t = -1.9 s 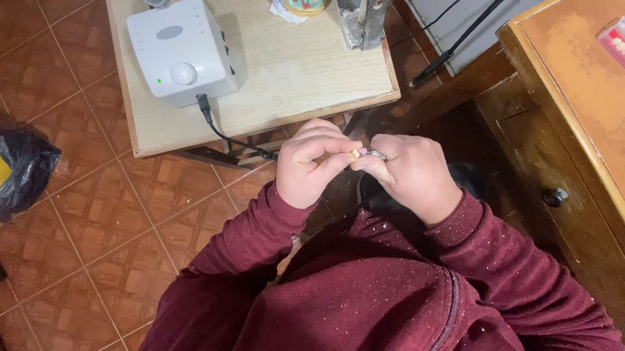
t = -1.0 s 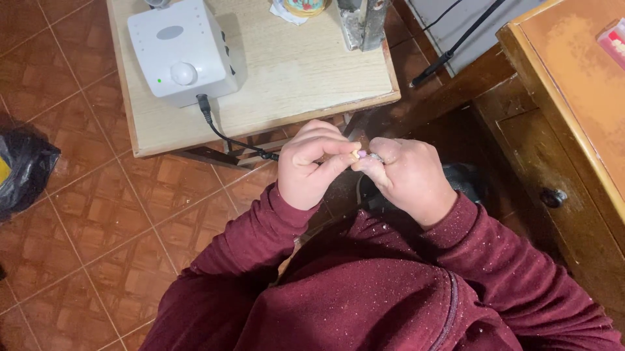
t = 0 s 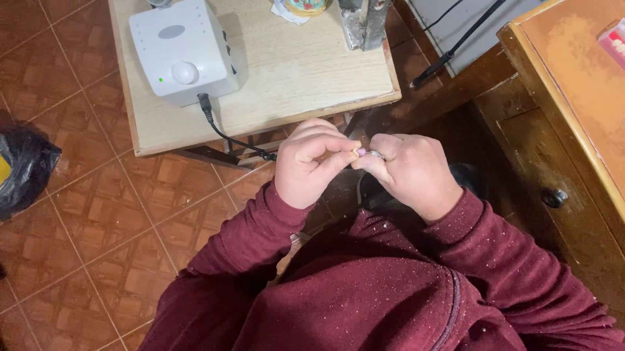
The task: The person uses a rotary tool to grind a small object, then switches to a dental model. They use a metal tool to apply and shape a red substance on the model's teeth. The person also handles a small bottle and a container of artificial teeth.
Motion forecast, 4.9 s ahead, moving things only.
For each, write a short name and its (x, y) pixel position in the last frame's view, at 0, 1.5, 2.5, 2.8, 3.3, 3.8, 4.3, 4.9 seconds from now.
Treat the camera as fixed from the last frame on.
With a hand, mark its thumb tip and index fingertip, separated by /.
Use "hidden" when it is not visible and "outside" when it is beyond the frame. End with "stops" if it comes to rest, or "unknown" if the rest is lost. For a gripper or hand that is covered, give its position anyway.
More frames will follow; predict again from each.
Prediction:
dark rotary handpiece with pink bur: (376, 153) (397, 142) (402, 145) (412, 149) (409, 156) (307, 83) (255, 75) (255, 75)
small artificial tooth: (354, 152) (354, 147) (369, 148) hidden hidden hidden hidden hidden
left hand: (355, 156)/(354, 144) (351, 148)/(349, 141) (362, 149)/(360, 143) (247, 95)/(247, 89) (262, 117)/(266, 113) (325, 118)/(322, 117) (323, 110)/(328, 110) (455, 165)/(451, 153)
right hand: (353, 160)/(380, 160) (370, 143)/(373, 143) (377, 147)/(376, 151) (382, 145)/(397, 130) (376, 135)/(401, 125) (395, 119)/(419, 64) (400, 144)/(393, 113) (394, 191)/(379, 179)

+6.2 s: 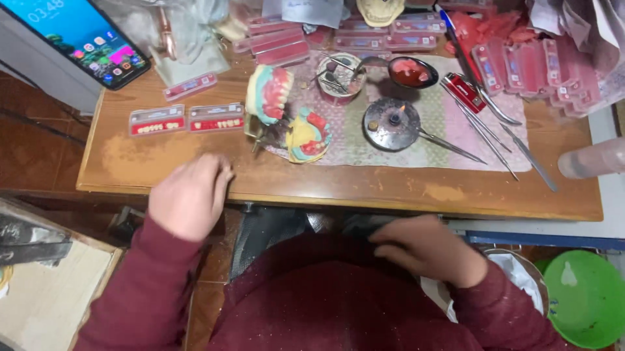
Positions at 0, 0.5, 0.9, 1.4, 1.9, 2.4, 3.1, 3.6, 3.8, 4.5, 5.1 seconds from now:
dental model on hinged articulator: (286, 117) (286, 117) (286, 117) (298, 117) (300, 120) (303, 122) (301, 124) (289, 119) (291, 121) (287, 118) (283, 117)
metal wax spatula: (451, 146) (457, 146) (446, 145) (455, 130) (494, 87) (490, 81) (485, 81) (453, 120) (408, 137) (390, 152) (404, 161)
left hand: (230, 171)/(221, 169) (226, 146)/(231, 133) (230, 126)/(217, 53) (295, 121)/(287, 60) (303, 119)/(273, 62) (306, 122)/(278, 66) (305, 121)/(278, 67) (289, 113)/(247, 71) (290, 115)/(247, 70) (279, 109)/(241, 69) (274, 108)/(236, 67)
right hand: (387, 250)/(382, 235) (454, 150)/(457, 155) (431, 146)/(440, 142) (474, 125)/(446, 116) (510, 78)/(493, 83) (503, 71)/(488, 72) (510, 76)/(487, 72) (476, 114)/(456, 112) (434, 129)/(414, 129) (401, 157)/(388, 156) (399, 162)/(386, 156)

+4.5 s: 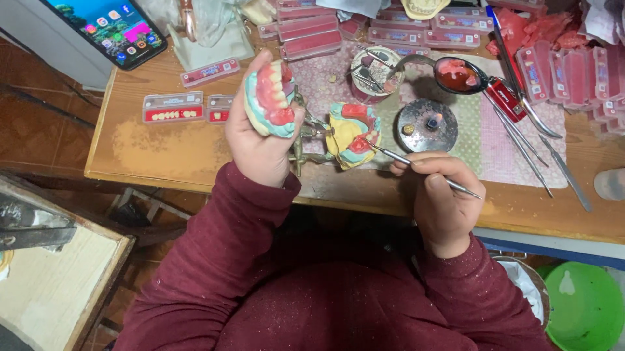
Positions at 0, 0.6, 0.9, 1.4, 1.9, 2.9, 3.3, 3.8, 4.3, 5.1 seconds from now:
dental model on hinged articulator: (308, 119) (302, 118) (308, 121) (323, 130) stops
metal wax spatula: (422, 169) (437, 181) (483, 144) (487, 146) (525, 122) (491, 157) (487, 159) stops
left hand: (303, 113)/(265, 64) (298, 111)/(259, 63) (303, 114)/(271, 64) (324, 130)/(299, 77) (321, 125)/(305, 80) (319, 124)/(306, 81) (319, 124)/(306, 81) (318, 123)/(303, 72) (317, 126)/(302, 70) (321, 128)/(302, 71)
right hand: (434, 175)/(419, 173) (431, 180)/(417, 173) (508, 142)/(491, 136) (514, 143)/(486, 136) (552, 119)/(524, 110) (492, 147)/(479, 137) (490, 152)/(481, 143) stops

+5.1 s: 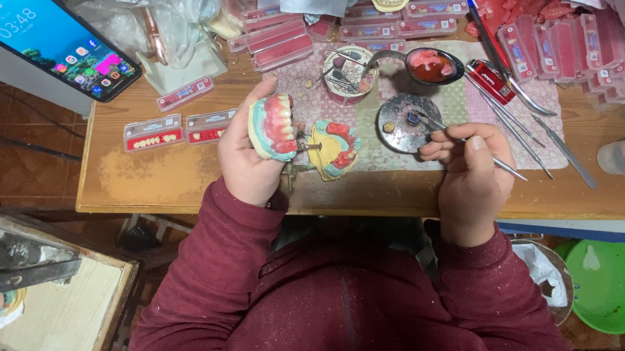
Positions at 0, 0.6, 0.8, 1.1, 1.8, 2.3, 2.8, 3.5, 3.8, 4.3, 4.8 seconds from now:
metal wax spatula: (469, 144) (467, 146) (467, 145) (467, 145) (381, 194) (374, 195) (371, 192) (370, 192) (370, 193) (454, 154) (454, 159)
left hand: (296, 136)/(268, 82) (296, 136)/(268, 84) (296, 136)/(269, 84) (296, 136)/(269, 84) (301, 135)/(271, 82) (305, 132)/(271, 79) (309, 133)/(275, 78) (309, 130)/(275, 82) (310, 130)/(277, 77) (307, 130)/(276, 79) (301, 136)/(273, 78)
right hand: (478, 140)/(459, 131) (476, 142)/(457, 132) (476, 141)/(458, 132) (477, 141)/(458, 132) (377, 197)/(368, 176) (369, 197)/(358, 174) (367, 198)/(355, 175) (369, 200)/(355, 178) (369, 200)/(356, 180) (458, 153)/(444, 136) (452, 155)/(442, 138)

